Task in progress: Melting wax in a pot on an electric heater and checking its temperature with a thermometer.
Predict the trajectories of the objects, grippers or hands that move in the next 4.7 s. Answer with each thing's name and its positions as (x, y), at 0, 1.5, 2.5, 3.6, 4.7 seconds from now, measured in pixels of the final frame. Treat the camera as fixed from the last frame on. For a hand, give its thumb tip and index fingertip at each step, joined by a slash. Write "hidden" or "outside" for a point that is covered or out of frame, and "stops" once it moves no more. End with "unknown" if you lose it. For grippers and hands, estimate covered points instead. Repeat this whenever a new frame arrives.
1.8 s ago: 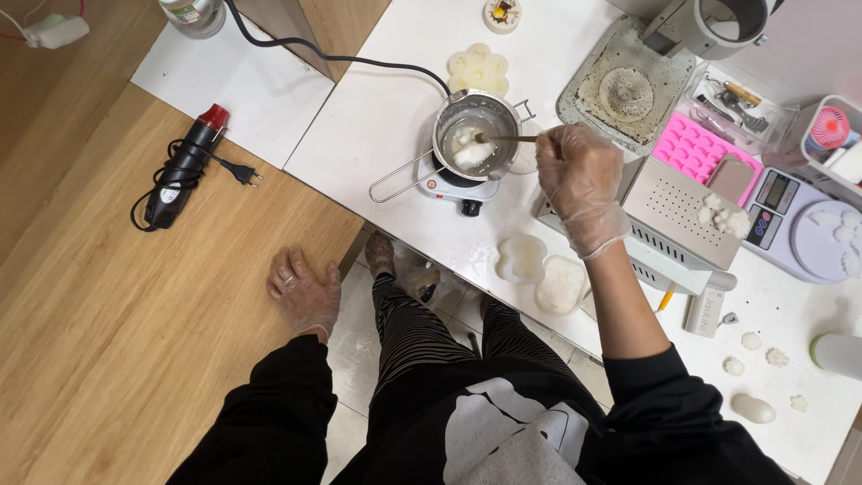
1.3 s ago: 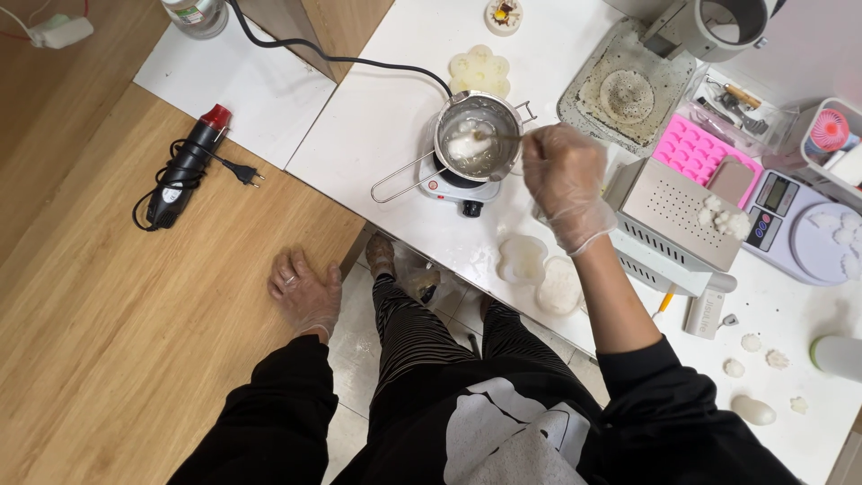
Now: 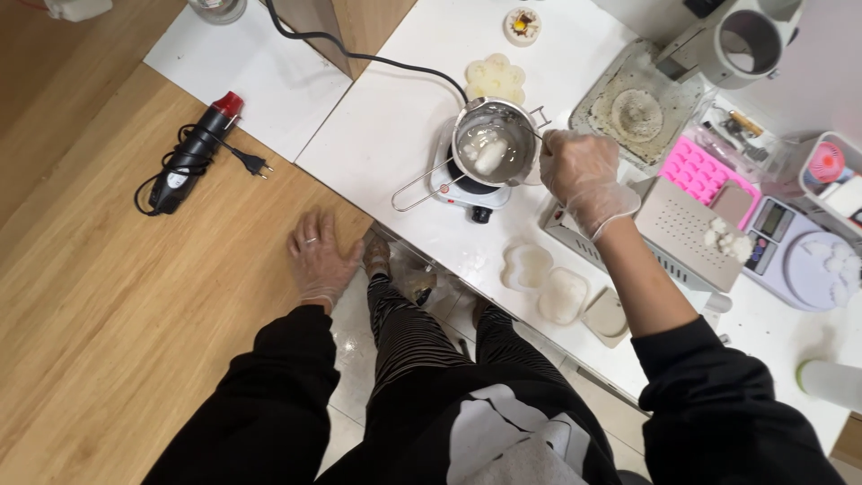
thin metal stirring spoon: (535, 133) (525, 166) (502, 132) (503, 126) (493, 125)
right hand: (553, 147)/(548, 154) (535, 171)/(534, 175) (512, 136)/(512, 141) (513, 126)/(508, 120) (510, 133)/(506, 121)

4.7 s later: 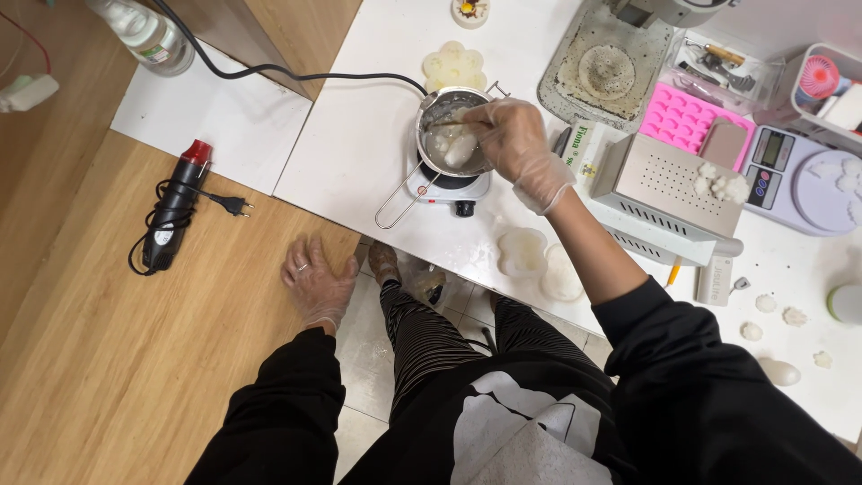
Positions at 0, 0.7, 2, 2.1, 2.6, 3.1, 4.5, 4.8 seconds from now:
right hand: (471, 127)/(464, 116) (476, 126)/(470, 119) (479, 126)/(461, 131) (479, 128)/(459, 135) (480, 127)/(462, 130) (479, 124)/(464, 128) (484, 122)/(468, 119) (483, 120)/(470, 115)

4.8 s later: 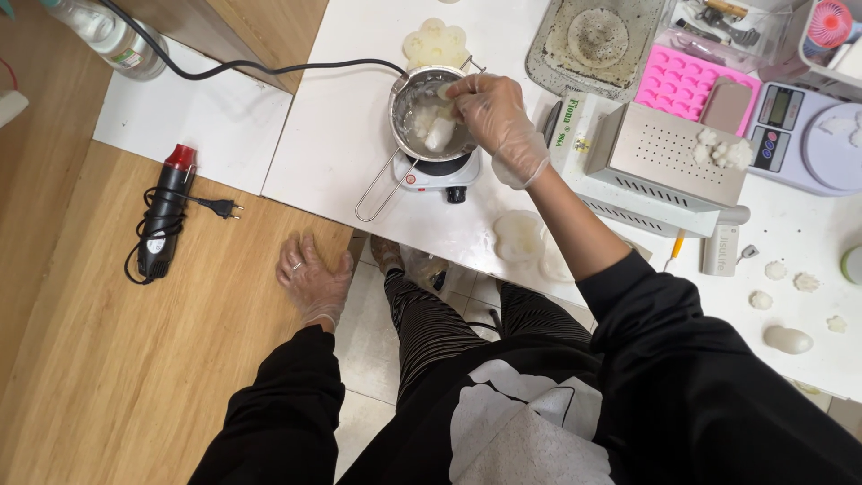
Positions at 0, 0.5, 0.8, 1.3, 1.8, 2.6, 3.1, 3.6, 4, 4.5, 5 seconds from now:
thin metal stirring spoon: (438, 96) (450, 89) (451, 97) (429, 117) (431, 107) (434, 110) (432, 108) (437, 113) stops
left hand: (348, 252)/(307, 232) (349, 251)/(308, 232) (350, 252)/(309, 231) (349, 251)/(309, 230) (348, 251)/(309, 227) (410, 189)/(387, 169) (409, 188)/(391, 168) (408, 189)/(388, 173) (409, 189)/(390, 171) (409, 188)/(390, 172) (403, 188)/(388, 163)
right hand: (465, 100)/(451, 96) (464, 90)/(457, 82) (461, 99)/(455, 92) (463, 107)/(443, 115) (464, 83)/(450, 95) (448, 83)/(446, 99) (448, 89)/(445, 100) (453, 83)/(449, 98) (447, 90)/(443, 102) (452, 90)/(446, 104) (450, 83)/(445, 97)

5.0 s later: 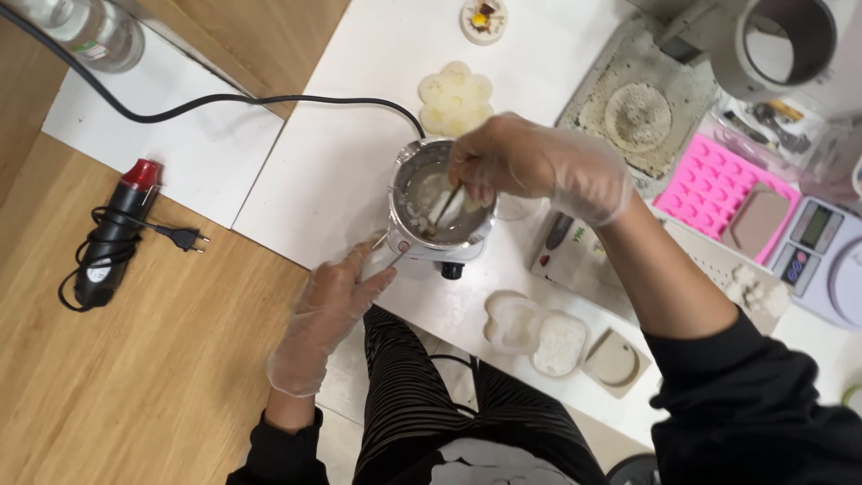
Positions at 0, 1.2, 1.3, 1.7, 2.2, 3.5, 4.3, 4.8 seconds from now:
thin metal stirring spoon: (444, 206) (453, 210) (459, 207) (463, 197) (467, 202) (461, 194) hidden hidden
left hand: (389, 273)/(377, 234) (397, 274)/(378, 239) (395, 272)/(376, 239) (405, 272)/(388, 239) (409, 272)/(392, 237) (420, 271)/(400, 235) stops
right hand: (465, 175)/(456, 186) (459, 187)/(461, 201) (468, 197)/(466, 202) (473, 192)/(469, 197) (480, 186)/(468, 190) (472, 187)/(466, 192) (469, 176)/(470, 186) (454, 166)/(472, 173)

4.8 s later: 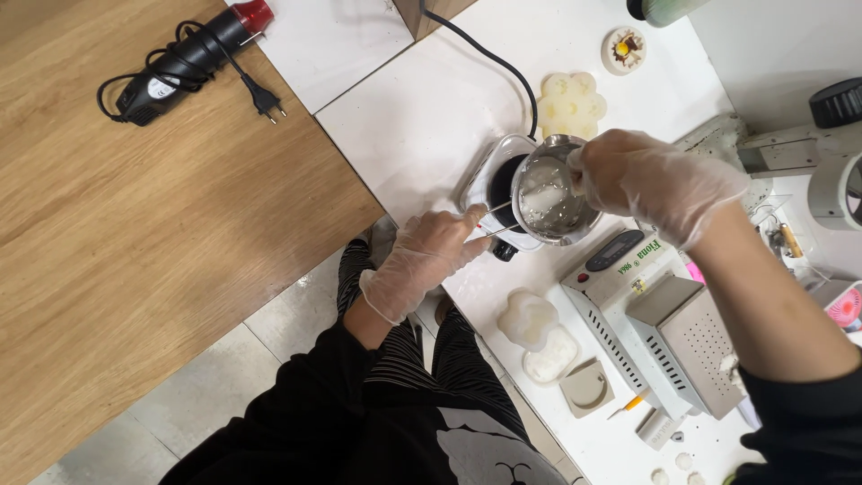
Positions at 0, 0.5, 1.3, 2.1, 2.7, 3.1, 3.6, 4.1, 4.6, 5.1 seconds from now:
thin metal stirring spoon: hidden hidden (563, 178) (601, 184) (576, 218) (575, 217) (572, 214) (566, 214) hidden hidden
left hand: (488, 243)/(481, 207) (489, 241)/(482, 208) (491, 240)/(485, 209) (498, 255)/(482, 235) (515, 239)/(531, 277) (517, 232)/(524, 276) (517, 232)/(520, 275) (511, 233)/(515, 276) (512, 230)/(512, 276) (509, 226)/(507, 272)
right hand: (580, 177)/(582, 190) (595, 151)/(572, 148) (587, 175)/(599, 183) (629, 180)/(618, 164) (591, 214)/(596, 217) (594, 207)/(595, 209) (590, 208)/(594, 214) (575, 212)/(581, 199) (577, 218)/(589, 206) (576, 223)/(583, 210)

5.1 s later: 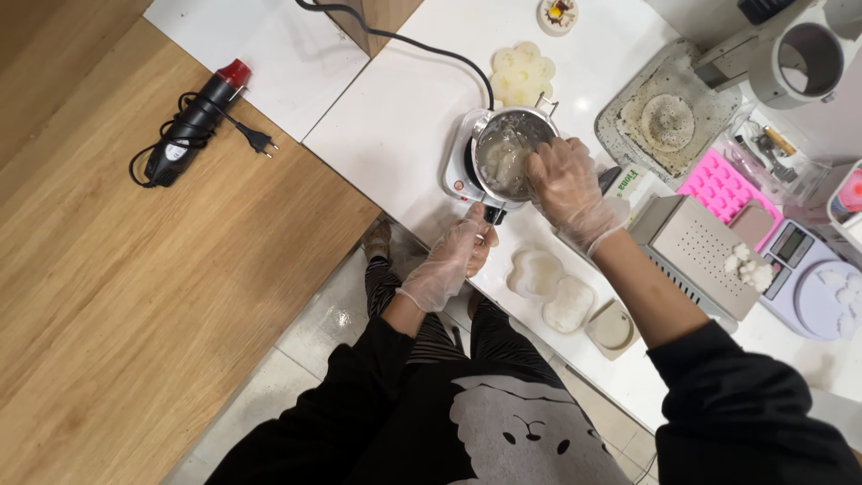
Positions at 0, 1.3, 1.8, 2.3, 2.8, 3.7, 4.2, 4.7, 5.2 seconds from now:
small steel melting pot with wire handle: (515, 155) (516, 161) (516, 155) (514, 156) (516, 157) (524, 168) stops
thin metal stirring spoon: hidden (520, 151) (513, 148) (504, 152) (525, 182) (537, 186) (536, 194) (526, 188) (550, 185)
left hand: (474, 200)/(486, 241) (462, 188)/(452, 233) (458, 182)/(443, 226) (455, 178)/(440, 221) (450, 171)/(443, 211) (414, 196)/(429, 225) (330, 238)/(305, 218) (331, 242)/(303, 219) (334, 243)/(305, 221)
right hand: (532, 176)/(532, 163) (526, 168)/(525, 158) (521, 176)/(522, 162) (514, 184)/(513, 168) (536, 185)/(533, 187) (551, 182)/(542, 183) (543, 192)/(541, 195) (540, 185)/(535, 187) (565, 184)/(554, 185)

